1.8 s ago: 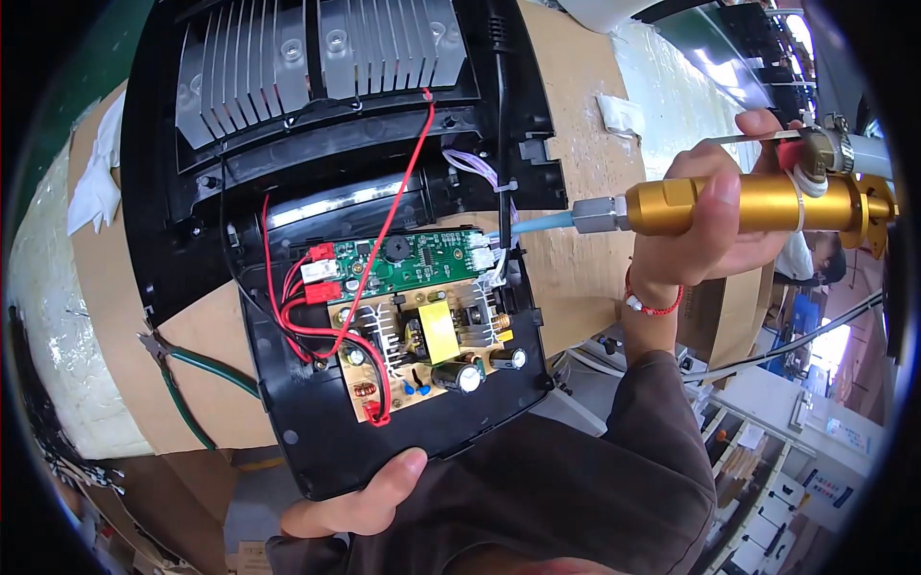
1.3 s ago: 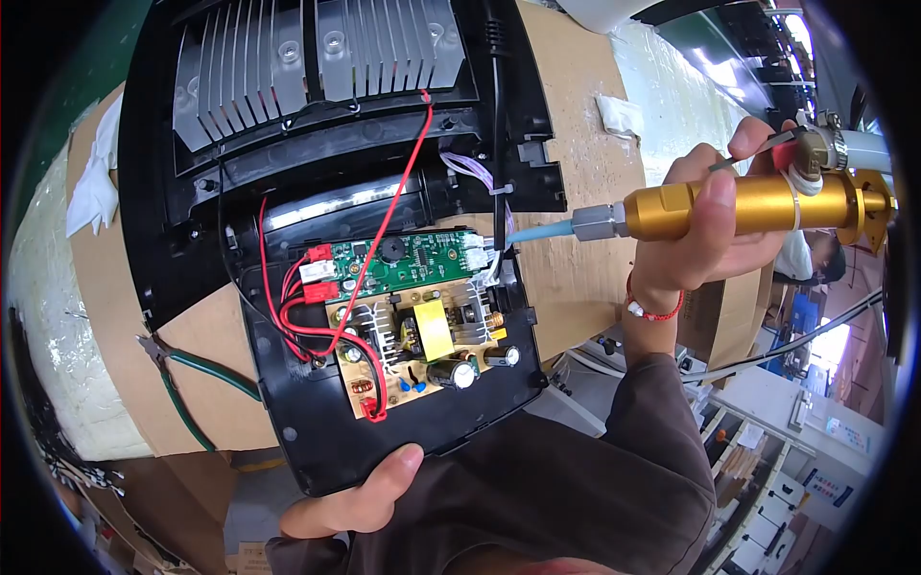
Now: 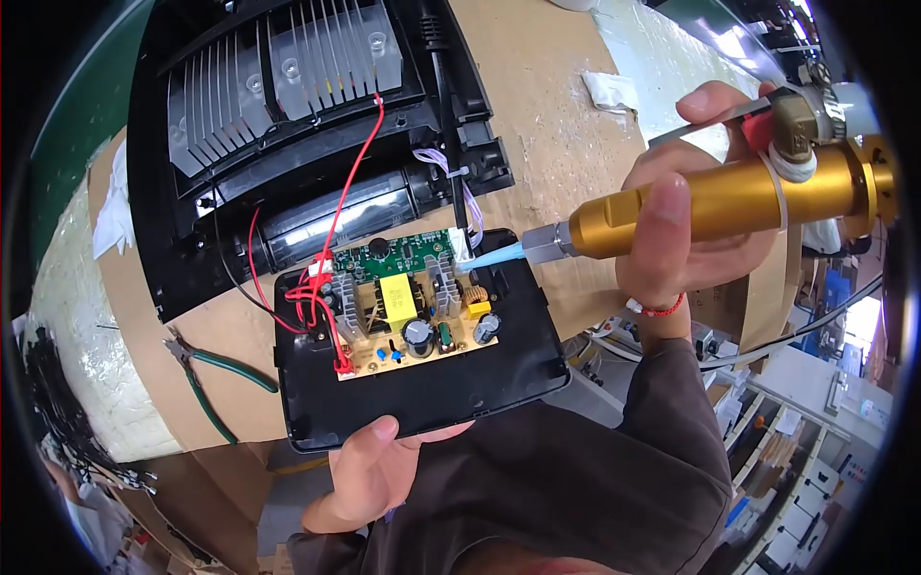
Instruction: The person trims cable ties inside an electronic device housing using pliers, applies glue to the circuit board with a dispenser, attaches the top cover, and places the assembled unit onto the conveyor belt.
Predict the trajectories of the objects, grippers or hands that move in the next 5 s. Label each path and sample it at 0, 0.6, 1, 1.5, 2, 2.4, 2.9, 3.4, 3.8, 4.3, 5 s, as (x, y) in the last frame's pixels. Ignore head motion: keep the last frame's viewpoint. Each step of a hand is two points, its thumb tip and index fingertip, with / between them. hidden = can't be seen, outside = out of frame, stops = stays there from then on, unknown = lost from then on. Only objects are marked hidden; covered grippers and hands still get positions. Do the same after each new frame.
gold glue dispenser with blue nozzle: (691, 206) (688, 198) (685, 168) (582, 68) (569, 67) (597, 98) (622, 125) (640, 302) (642, 298) (769, 87) (675, 73)
black top cover with circuit board: (417, 341) (418, 334) (400, 318) (376, 312) (375, 311) (377, 316) (379, 323) (386, 340) (395, 331) (401, 324) (432, 336)
left hand: (387, 422)/(387, 340) (389, 415)/(391, 334) (414, 407)/(374, 330) (412, 391)/(406, 364) (412, 391)/(408, 367) (415, 385)/(409, 361) (424, 401)/(423, 382) (413, 405)/(433, 381) (417, 408)/(424, 346) (336, 355)/(194, 389) (327, 398)/(357, 409)
right hand: (661, 163)/(766, 88) (668, 149)/(754, 85) (719, 125)/(745, 69) outside outside outside (692, 12)/outside (736, 256)/(755, 113) (726, 283)/(745, 107) (778, 55)/(778, 24) (700, 44)/(733, 42)

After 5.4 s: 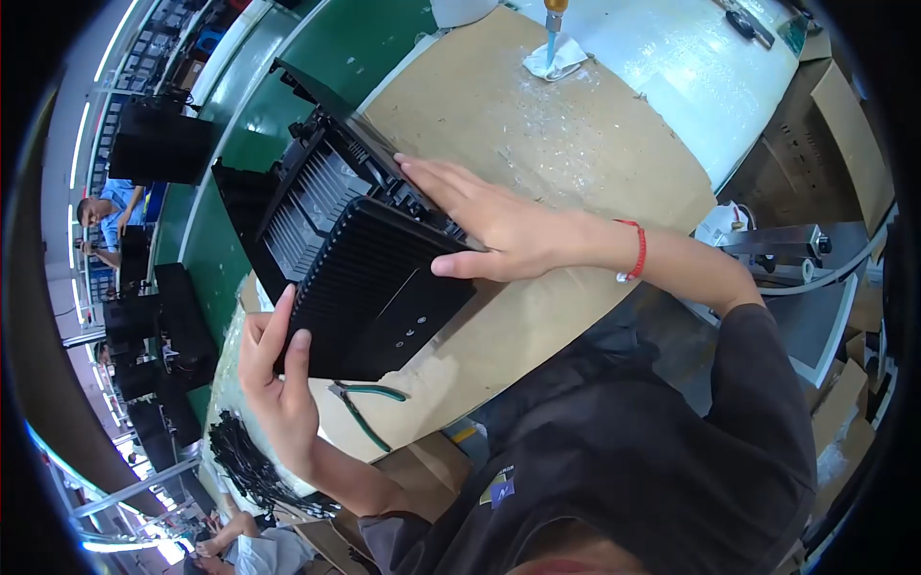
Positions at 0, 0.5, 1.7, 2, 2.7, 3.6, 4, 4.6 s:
black device housing: (331, 208) (329, 216) (250, 209) (238, 198) (267, 193) (283, 176) (230, 176) (208, 101)
black top cover with circuit board: (377, 292) (381, 283) (54, 252) (47, 245) (113, 166) (111, 167) (82, 177) (128, 84)
left hand: (305, 334)/(291, 292) (317, 314)/(289, 276) (47, 293)/(93, 262) unknown
right hand: (440, 268)/(409, 171) (431, 243)/(422, 174) (82, 284)/(36, 230) (94, 214)/(48, 182) (253, 171)/(213, 19) (231, 188)/(184, 64) (213, 180)/(150, 102) (220, 107)/(234, 30)

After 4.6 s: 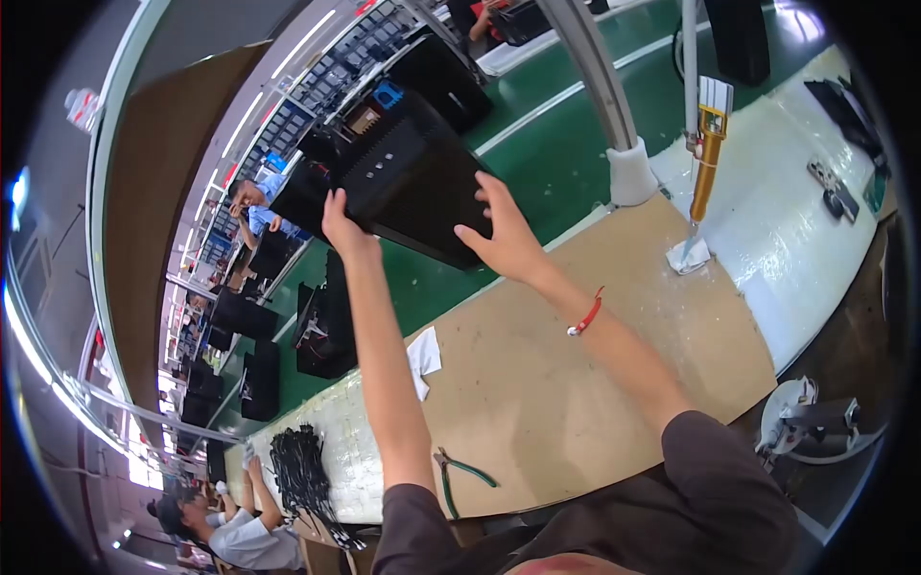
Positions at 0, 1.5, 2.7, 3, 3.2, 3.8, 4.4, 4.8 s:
green-handled cutting pliers: (455, 474) (455, 474) (455, 474) (455, 474) (455, 474) (441, 480) (540, 468) (566, 439)
black device housing: (424, 194) (505, 154) stops
black device housing: (325, 331) (325, 331) (392, 409) (481, 426) (518, 397) (508, 412) (507, 420) (507, 420)
black top cover with circuit board: hidden (314, 310) (357, 358) (456, 374) (500, 346) (495, 365) (493, 375) (493, 375)
left hand: (339, 189)/(337, 180) (532, 478)/(529, 468) (374, 457)/(333, 462) (472, 471)/(420, 457) (499, 456)/(454, 432) (459, 489)/(434, 478) (532, 482)/(543, 467) (554, 463)/(558, 440)
right hand: (463, 230)/(484, 173) (330, 306)/(356, 299) (418, 364)/(416, 373) (528, 390)/(521, 387) (561, 357)/(551, 358) (581, 401)/(569, 388) (567, 419)/(558, 418) (573, 417)/(567, 418)

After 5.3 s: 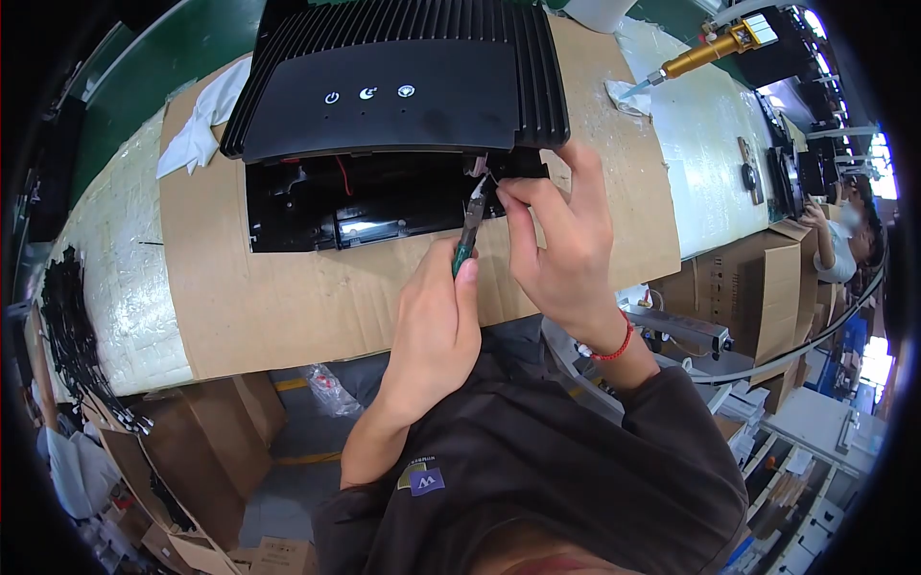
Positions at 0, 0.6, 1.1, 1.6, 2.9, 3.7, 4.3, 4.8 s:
gold glue dispenser with blue nozzle: (698, 57) (698, 57) (698, 57) (698, 57) (735, 77) (666, 146) (653, 144) (660, 151)
green-handled cutting pliers: (469, 233) (441, 252) (259, 318) (228, 280) stops
black top cover with circuit board: (389, 82) (389, 82) (389, 82) (376, 83) (437, 302) (436, 314) stops
left hand: (463, 264)/(472, 260) (416, 307)/(416, 280) (236, 357)/(254, 338) (324, 379)/(330, 361) (407, 371)/(405, 304) (425, 399)/(415, 335) (426, 380)/(426, 349) (421, 388)/(405, 302)
right hand: (514, 196)/(515, 186) (479, 296)/(400, 307) (118, 140)/(130, 101) outside (756, 39)/(739, 39) (677, 108)/(691, 57) (650, 112)/(683, 77) (671, 122)/(693, 72)

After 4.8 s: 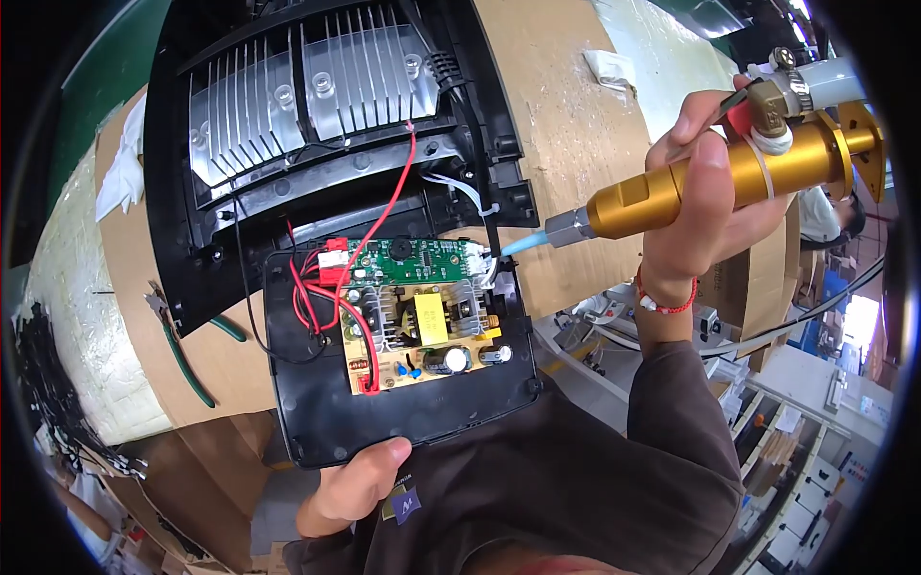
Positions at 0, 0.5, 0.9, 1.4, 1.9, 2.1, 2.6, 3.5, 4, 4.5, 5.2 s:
gold glue dispenser with blue nozzle: (698, 184) (720, 210) (726, 245) (715, 239) (721, 228) (722, 190) (625, 93) (614, 119) (741, 277) (701, 340) (778, 173)
black top cover with circuit board: (403, 349) (413, 351) (436, 361) (439, 362) (435, 357) (416, 344) (408, 341) (405, 338) (436, 361) (438, 365) (411, 331)
left hand: (399, 450)/(368, 352) (368, 442)/(360, 358) (393, 461)/(397, 365) (402, 459)/(402, 363) (405, 451)/(402, 362) (419, 434)/(389, 356) (434, 434)/(401, 363) (429, 427)/(400, 363) (425, 441)/(450, 422) (433, 449)/(450, 468) (420, 407)/(392, 379)
right hand: (711, 137)/(731, 64) (766, 158)/(766, 78) (764, 221)/(780, 107) (764, 213)/(772, 112) (761, 196)/(778, 110) (795, 139)/(788, 79) (700, 17)/outside (650, 8)/outside unknown

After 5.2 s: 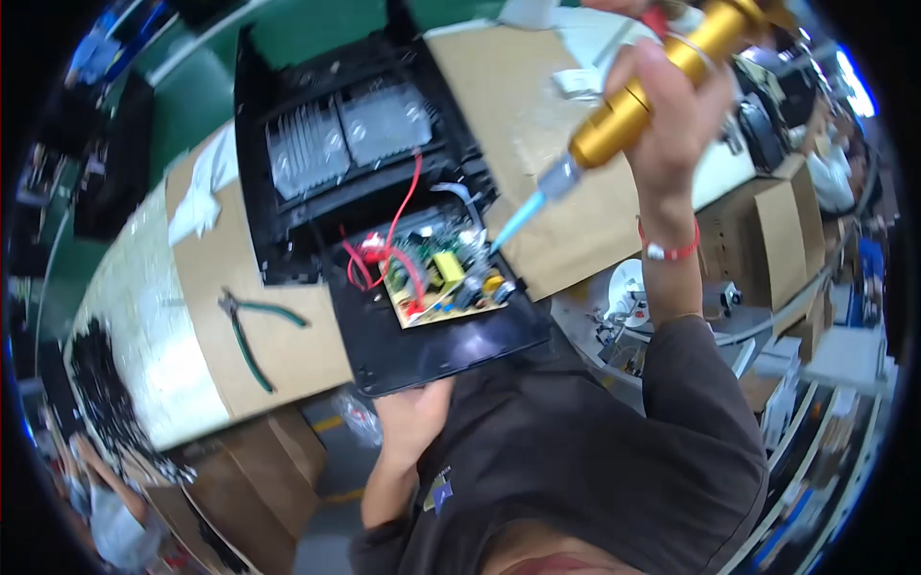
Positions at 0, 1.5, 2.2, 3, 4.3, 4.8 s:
gold glue dispenser with blue nozzle: (648, 101) (646, 12) stops
black device housing: (360, 158) (367, 133) (364, 27) outside outside outside
black top cover with circuit board: (435, 302) (415, 229) hidden hidden hidden outside
left hand: (442, 356)/(418, 332) (344, 249)/(274, 174) unknown
right hand: (645, 47)/(627, 7) (476, 231)/(493, 132) unknown

